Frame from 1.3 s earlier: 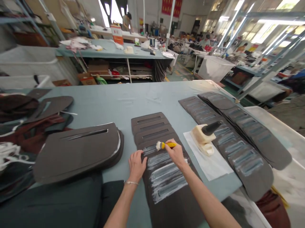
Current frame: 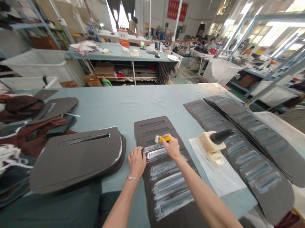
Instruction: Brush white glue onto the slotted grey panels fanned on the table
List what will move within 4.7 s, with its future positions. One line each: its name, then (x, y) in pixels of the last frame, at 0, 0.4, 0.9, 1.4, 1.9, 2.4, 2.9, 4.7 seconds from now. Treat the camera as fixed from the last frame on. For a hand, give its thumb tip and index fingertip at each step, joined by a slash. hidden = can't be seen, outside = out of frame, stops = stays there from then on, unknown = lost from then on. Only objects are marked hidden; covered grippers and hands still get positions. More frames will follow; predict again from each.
yellow-handled glue brush: (163, 139) (176, 134) (176, 132) (179, 131) (153, 141) (147, 135) (159, 127) (240, 170)
left hand: (143, 155)/(144, 150) (142, 154)/(143, 150) (143, 154)/(144, 150) (142, 154)/(143, 150) (141, 154)/(143, 150) (140, 147)/(142, 143) (140, 145)/(140, 139) unknown
right hand: (164, 140)/(163, 139) (174, 133)/(173, 133) (175, 133)/(173, 133) (178, 133)/(176, 132) (155, 140)/(153, 140) (151, 133)/(150, 133) (158, 128)/(157, 129) (242, 169)/(238, 167)

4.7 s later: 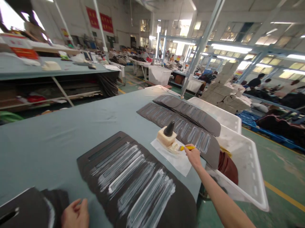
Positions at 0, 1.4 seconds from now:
yellow-handled glue brush: (187, 148) (91, 155)
right hand: (187, 147)/(186, 147) (96, 151)/(95, 151)

